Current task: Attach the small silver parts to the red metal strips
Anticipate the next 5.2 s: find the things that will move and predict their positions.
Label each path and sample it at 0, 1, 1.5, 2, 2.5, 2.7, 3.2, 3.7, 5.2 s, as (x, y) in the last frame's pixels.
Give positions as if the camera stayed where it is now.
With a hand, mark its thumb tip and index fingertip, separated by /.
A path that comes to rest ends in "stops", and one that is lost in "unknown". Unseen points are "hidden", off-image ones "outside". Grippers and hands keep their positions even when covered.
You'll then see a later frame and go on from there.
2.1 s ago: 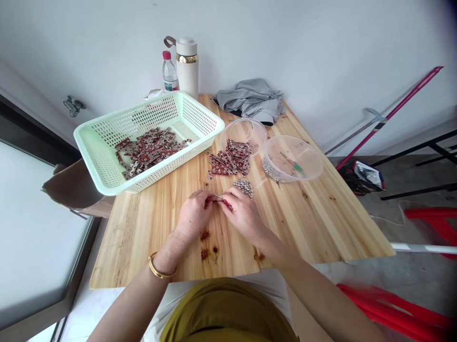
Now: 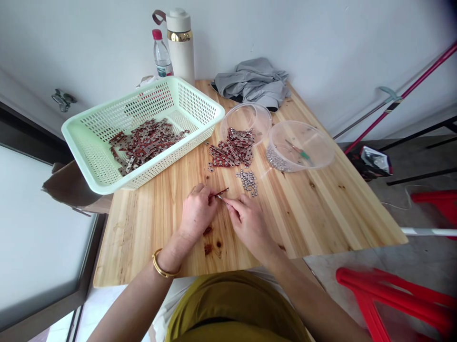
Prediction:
small red-handled tool: (221, 199) (227, 195) (226, 194) (234, 190) (230, 191) (229, 191) (256, 194) (273, 198) (242, 195)
red metal strip: (221, 193) (221, 191) (221, 192) (220, 191) (221, 190) (220, 191) (205, 171) hidden hidden
left hand: (210, 196)/(215, 196) (211, 197)/(219, 191) (212, 197)/(220, 191) (211, 197)/(220, 189) (212, 197)/(221, 189) (211, 197)/(220, 189) (193, 177)/(204, 165) (214, 172)/(212, 170) (219, 194)/(221, 198)
right hand: (231, 205)/(221, 199) (235, 203)/(223, 192) (235, 202)/(223, 194) (243, 199)/(230, 189) (240, 201)/(227, 188) (239, 200)/(226, 189) (257, 197)/(246, 184) (270, 197)/(264, 193) (240, 196)/(238, 200)

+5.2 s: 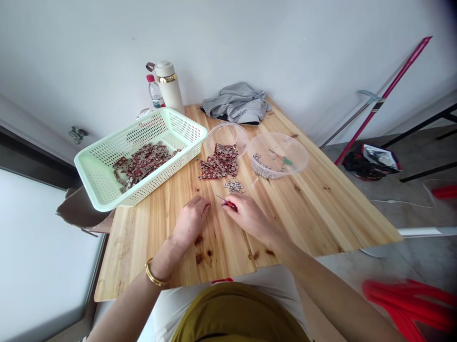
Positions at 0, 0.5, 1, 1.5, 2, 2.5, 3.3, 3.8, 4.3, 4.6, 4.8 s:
small red-handled tool: (228, 203) (218, 204) (217, 209) (214, 206) (214, 208) (214, 209) (213, 210) (213, 209) (215, 210) (260, 200) (263, 200)
left hand: (208, 205)/(211, 208) (203, 205)/(210, 201) (203, 206)/(206, 200) (203, 207)/(208, 201) (201, 208)/(208, 207) (202, 208)/(208, 208) (202, 208)/(210, 207) (203, 208)/(210, 207) (201, 207)/(209, 206) (164, 162)/(169, 155) (203, 171)/(208, 169)
right hand: (227, 205)/(225, 209) (215, 203)/(212, 207) (216, 209)/(212, 213) (214, 207)/(212, 210) (221, 214)/(212, 209) (220, 214)/(212, 209) (219, 214)/(211, 210) (219, 213)/(210, 211) (221, 212)/(211, 210) (252, 198)/(248, 194) (257, 199)/(252, 195)

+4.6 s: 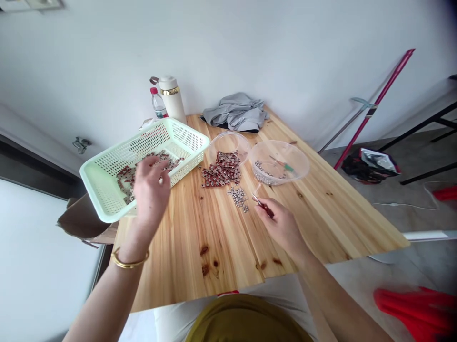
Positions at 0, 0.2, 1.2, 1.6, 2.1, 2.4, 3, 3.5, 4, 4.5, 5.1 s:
small red-handled tool: (264, 207) (267, 207) (260, 204) (258, 196) (237, 210) (228, 209) (222, 216) (246, 200) (248, 197) (218, 214) (222, 211)
red metal strip: hidden (208, 171) (207, 210) (214, 213) (216, 214) (214, 213) (213, 213) stops
left hand: (169, 171)/(173, 164) (206, 179)/(211, 177) (210, 210)/(212, 211) (214, 219)/(215, 216) (215, 216)/(215, 217) (215, 216)/(217, 215) (211, 213)/(214, 211) stops
right hand: (256, 205)/(252, 201) (261, 206)/(255, 202) (256, 205)/(254, 207) (252, 196)/(252, 199) (235, 209)/(233, 213) (227, 208)/(223, 211) (227, 217)/(217, 214) (241, 199)/(236, 200) (241, 197)/(241, 199) (220, 213)/(219, 219) (220, 209)/(221, 214)

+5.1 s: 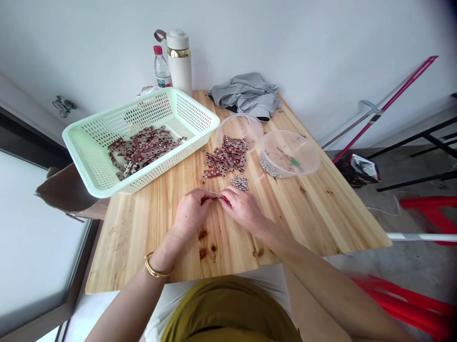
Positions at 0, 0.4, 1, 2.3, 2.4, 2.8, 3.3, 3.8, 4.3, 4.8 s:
small red-handled tool: (224, 199) (231, 200) (252, 186) (216, 203) (216, 204) (215, 204) (214, 206) (219, 201) (218, 205) (226, 199)
right hand: (222, 197)/(222, 201) (231, 199)/(225, 195) (244, 185)/(242, 187) (223, 210)/(215, 207) (223, 210)/(214, 206) (221, 211)/(213, 207) (221, 212)/(213, 206) (226, 209)/(216, 201) (224, 212)/(214, 206) (234, 204)/(224, 199)

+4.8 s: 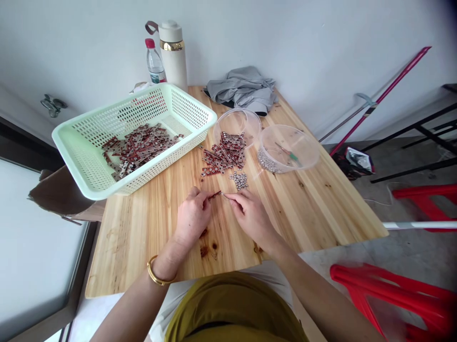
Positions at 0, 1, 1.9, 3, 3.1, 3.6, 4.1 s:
small red-handled tool: (226, 196) (220, 197) (240, 200) (259, 192) (258, 192) (258, 190) (230, 204)
left hand: (205, 199)/(213, 195) (205, 199)/(213, 194) (201, 194)/(211, 190) (219, 200)/(222, 201) (219, 204)/(223, 205) stops
right hand: (234, 200)/(224, 196) (228, 203)/(217, 198) (241, 202)/(230, 196) (255, 192)/(252, 194) (254, 193)/(251, 194) (254, 190)/(252, 196) (231, 202)/(228, 207)

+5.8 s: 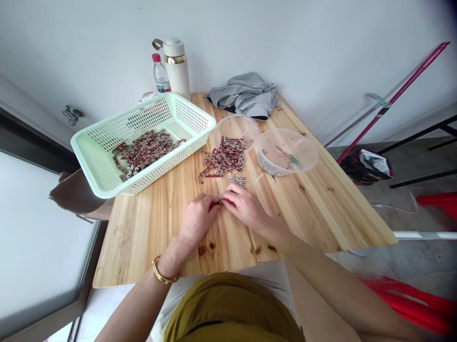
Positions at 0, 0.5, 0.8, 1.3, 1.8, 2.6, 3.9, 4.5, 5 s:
small red-handled tool: (226, 199) (223, 202) (223, 201) (222, 200) (236, 199) (228, 206) (231, 202) (228, 202) (224, 202)
right hand: (224, 199)/(222, 204) (224, 202)/(221, 205) (223, 202)/(222, 204) (223, 201)/(222, 203) (232, 202)/(226, 197) (228, 205)/(220, 204) (235, 205)/(226, 201) (232, 206)/(222, 201) (231, 208)/(220, 201)

